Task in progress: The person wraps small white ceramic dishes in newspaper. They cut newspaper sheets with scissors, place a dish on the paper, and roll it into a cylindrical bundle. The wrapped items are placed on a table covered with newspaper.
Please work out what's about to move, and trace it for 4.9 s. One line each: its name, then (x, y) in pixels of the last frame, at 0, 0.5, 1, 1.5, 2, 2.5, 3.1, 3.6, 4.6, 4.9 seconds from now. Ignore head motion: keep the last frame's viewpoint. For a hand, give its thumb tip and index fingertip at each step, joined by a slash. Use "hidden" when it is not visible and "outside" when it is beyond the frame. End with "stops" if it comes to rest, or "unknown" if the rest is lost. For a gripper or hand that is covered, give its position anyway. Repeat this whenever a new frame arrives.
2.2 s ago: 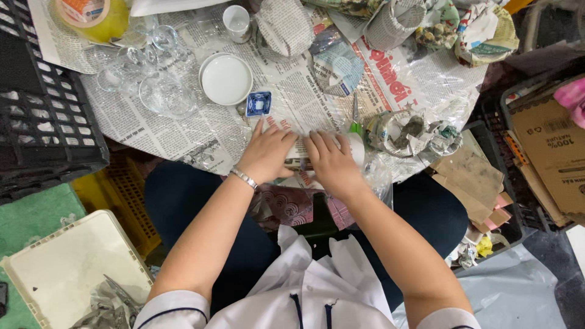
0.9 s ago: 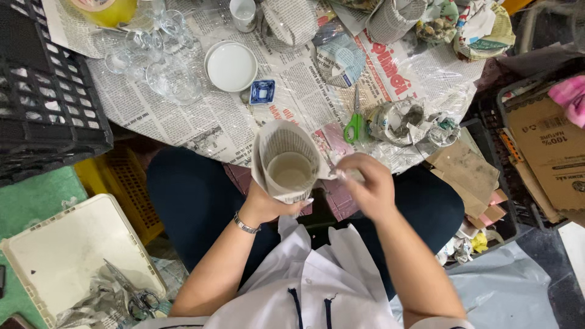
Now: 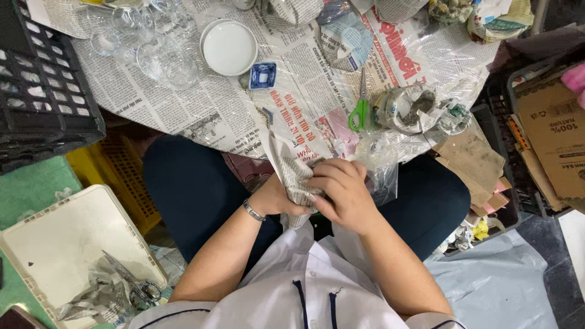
newspaper-wrapped ceramic cup: (298, 181) (305, 200) (304, 200) (310, 189) (308, 187) (311, 187) (283, 128) (309, 138) (317, 142) (319, 143)
left hand: (308, 213)/(313, 177) (296, 235)/(323, 197) (300, 224)/(319, 189) (312, 209)/(315, 165) (313, 211)/(312, 168) (316, 208)/(314, 163) (312, 153)/(323, 139) (309, 180)/(332, 170) (308, 141)/(303, 124) (307, 140)/(304, 124)
right hand: (311, 201)/(311, 184) (318, 196)/(322, 156) (329, 210)/(313, 190) (316, 196)/(325, 186) (304, 214)/(309, 195) (307, 210)/(317, 192) (302, 166)/(319, 111) (299, 157)/(315, 126) (303, 166)/(312, 137) (334, 154)/(334, 144)

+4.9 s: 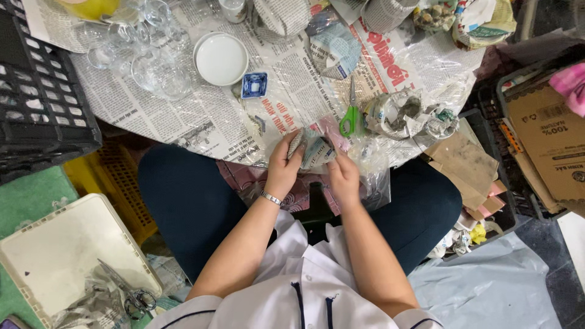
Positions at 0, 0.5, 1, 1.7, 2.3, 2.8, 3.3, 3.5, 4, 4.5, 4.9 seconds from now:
newspaper-wrapped ceramic cup: (313, 151) (313, 150) (308, 147) (305, 146) (300, 153) (303, 154) (303, 157) (301, 157) (323, 180) (307, 152) (311, 132)
left hand: (301, 148)/(297, 132) (301, 147)/(300, 131) (300, 150)/(300, 132) (308, 158)/(301, 133) (315, 168)/(311, 150) (302, 157)/(290, 135) (272, 137)/(287, 122) (260, 137)/(276, 120) (337, 209)/(311, 159) (321, 166)/(300, 125) (315, 145)/(305, 102)
right hand: (328, 161)/(328, 152) (312, 163)/(317, 157) (302, 159)/(321, 138) (326, 155)/(329, 127) (295, 144)/(294, 117) (304, 152)/(300, 134) (293, 172)/(298, 139) (296, 170)/(299, 139) (344, 157)/(321, 150) (328, 139)/(308, 136) (334, 118)/(311, 121)

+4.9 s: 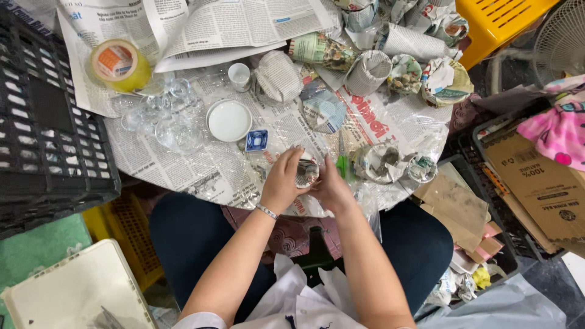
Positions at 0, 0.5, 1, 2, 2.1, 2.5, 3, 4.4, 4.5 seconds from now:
newspaper-wrapped ceramic cup: (306, 172) (325, 118) (392, 47) (392, 57) (391, 55) (379, 61) stops
folded newspaper sheets: (239, 27) (239, 27) (239, 27) (239, 27) (239, 27) (239, 27) (239, 27) (225, 124) (209, 195)
left hand: (310, 184)/(299, 147) (297, 194)/(273, 156) (287, 210)/(277, 184) (287, 211)/(283, 189) (286, 211)/(284, 191) (286, 212)/(286, 198) (290, 237)/(287, 235) (272, 211)/(280, 199) (241, 197)/(262, 186)
right hand: (326, 160)/(306, 163) (340, 115)/(339, 119) (403, 36)/(407, 65) (409, 51)/(413, 67) (412, 53)/(417, 65) (408, 99)/(416, 86) (271, 203)/(267, 184) (352, 131)/(352, 120) (352, 173)/(350, 164)

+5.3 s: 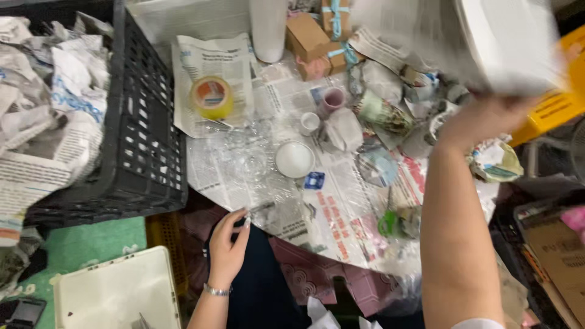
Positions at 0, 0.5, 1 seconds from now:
folded newspaper sheets: (462, 41) (341, 46) (276, 21)
left hand: (246, 225)/(244, 213) (254, 205)/(252, 198) (256, 204)/(254, 200)
right hand: (492, 84)/(509, 72) (345, 94)/(342, 65) (348, 74)/(338, 69)

